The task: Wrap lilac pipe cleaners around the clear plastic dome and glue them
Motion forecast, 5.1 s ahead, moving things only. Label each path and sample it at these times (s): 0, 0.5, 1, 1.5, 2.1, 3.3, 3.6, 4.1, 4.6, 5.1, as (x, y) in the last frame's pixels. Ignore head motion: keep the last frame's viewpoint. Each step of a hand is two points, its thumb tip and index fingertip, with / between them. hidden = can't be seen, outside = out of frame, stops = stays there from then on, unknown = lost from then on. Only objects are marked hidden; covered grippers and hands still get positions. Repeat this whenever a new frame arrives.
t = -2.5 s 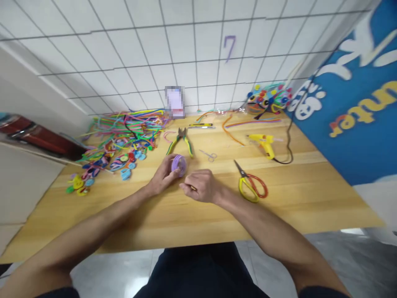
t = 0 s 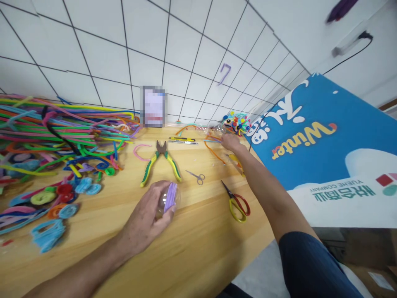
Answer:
lilac pipe cleaner: hidden (222, 141) (222, 113) (202, 162) (200, 163) (203, 169) (205, 165) (210, 168) (209, 167) (202, 171)

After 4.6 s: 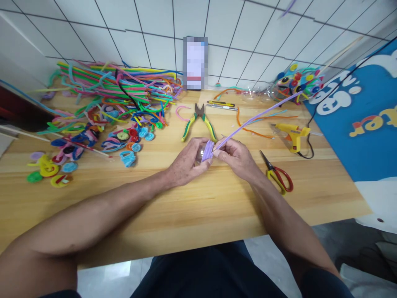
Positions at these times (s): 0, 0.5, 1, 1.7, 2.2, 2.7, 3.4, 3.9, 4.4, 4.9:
lilac pipe cleaner: (254, 118) (245, 124) (250, 125) (257, 117) (254, 111) (240, 116) (227, 120) (221, 124) stops

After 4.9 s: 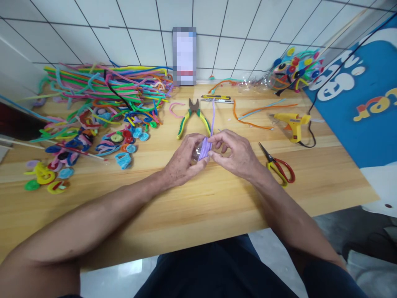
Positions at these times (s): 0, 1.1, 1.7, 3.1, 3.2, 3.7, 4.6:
clear plastic dome wrapped in lilac pipe cleaners: (203, 149) (201, 148) (202, 149) (198, 146) (198, 145) (197, 146) (193, 141)
lilac pipe cleaner: (213, 118) (223, 120) (232, 121) (218, 123) (218, 123) (218, 121) (212, 114)
left hand: (207, 159)/(208, 141) (204, 158)/(203, 141) (204, 159)/(205, 142) (202, 156)/(200, 137) (202, 155)/(199, 137) (200, 155)/(197, 137) (199, 150)/(191, 133)
right hand: (213, 152)/(209, 146) (206, 145)/(209, 143) (209, 146)/(212, 148) (209, 144)/(207, 148) (215, 140)/(214, 144) (205, 146)/(199, 138) (198, 144)/(190, 132)

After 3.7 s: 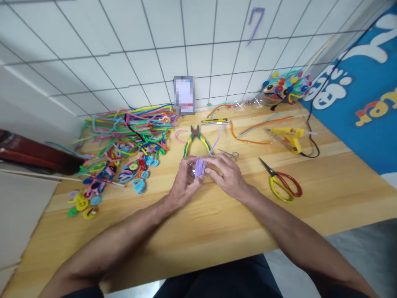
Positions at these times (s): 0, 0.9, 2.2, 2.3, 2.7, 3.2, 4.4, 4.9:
lilac pipe cleaner: (215, 145) (210, 139) (218, 133) (219, 136) (222, 145) (222, 146) (207, 150) (204, 150)
right hand: (206, 168)/(200, 161) (200, 165)/(192, 156) (198, 168)/(202, 165) (197, 168)/(202, 165) (198, 169)/(204, 166) (200, 173)/(204, 166) (202, 172)/(207, 161) (203, 172)/(199, 164)

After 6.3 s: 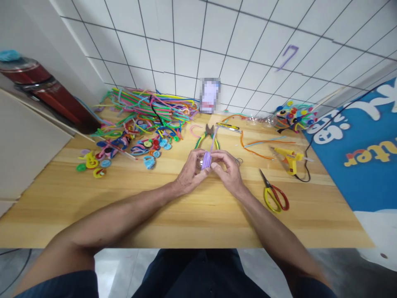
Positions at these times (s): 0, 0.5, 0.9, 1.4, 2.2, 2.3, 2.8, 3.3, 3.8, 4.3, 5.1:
right hand: (211, 163)/(210, 158) (212, 166)/(211, 159) (213, 167)/(211, 160) (211, 167)/(211, 158) (207, 173)/(208, 157) (207, 172)/(208, 158) (210, 170)/(209, 160) stops

